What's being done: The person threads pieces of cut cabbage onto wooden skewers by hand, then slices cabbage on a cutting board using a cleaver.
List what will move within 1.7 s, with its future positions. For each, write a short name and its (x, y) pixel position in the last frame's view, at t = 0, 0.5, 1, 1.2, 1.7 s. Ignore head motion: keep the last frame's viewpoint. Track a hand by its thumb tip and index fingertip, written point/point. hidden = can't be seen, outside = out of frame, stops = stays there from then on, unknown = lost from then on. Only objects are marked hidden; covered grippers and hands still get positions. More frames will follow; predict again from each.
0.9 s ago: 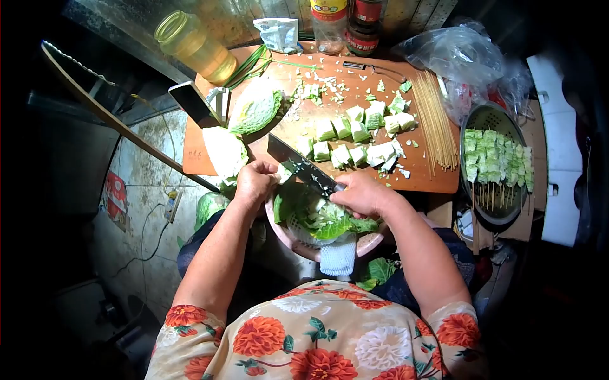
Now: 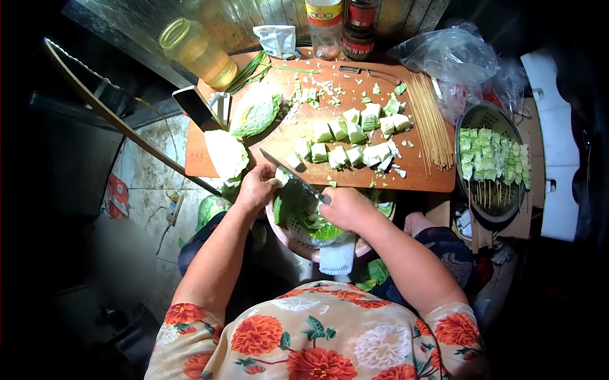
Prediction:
steel cleaver: (295, 177) (288, 180) (300, 172) (320, 202) (320, 224)
small cabbage piece: (281, 177) (279, 179) (285, 180) (248, 161) (305, 147)
left hand: (278, 183)/(275, 173) (274, 183)/(275, 173) (282, 183)/(272, 179) (241, 156)/(241, 155) (296, 147)/(298, 138)
right hand: (324, 207)/(329, 202) (319, 211)/(326, 206) (332, 213)/(337, 198) (356, 230)/(358, 221) (370, 217)/(370, 215)

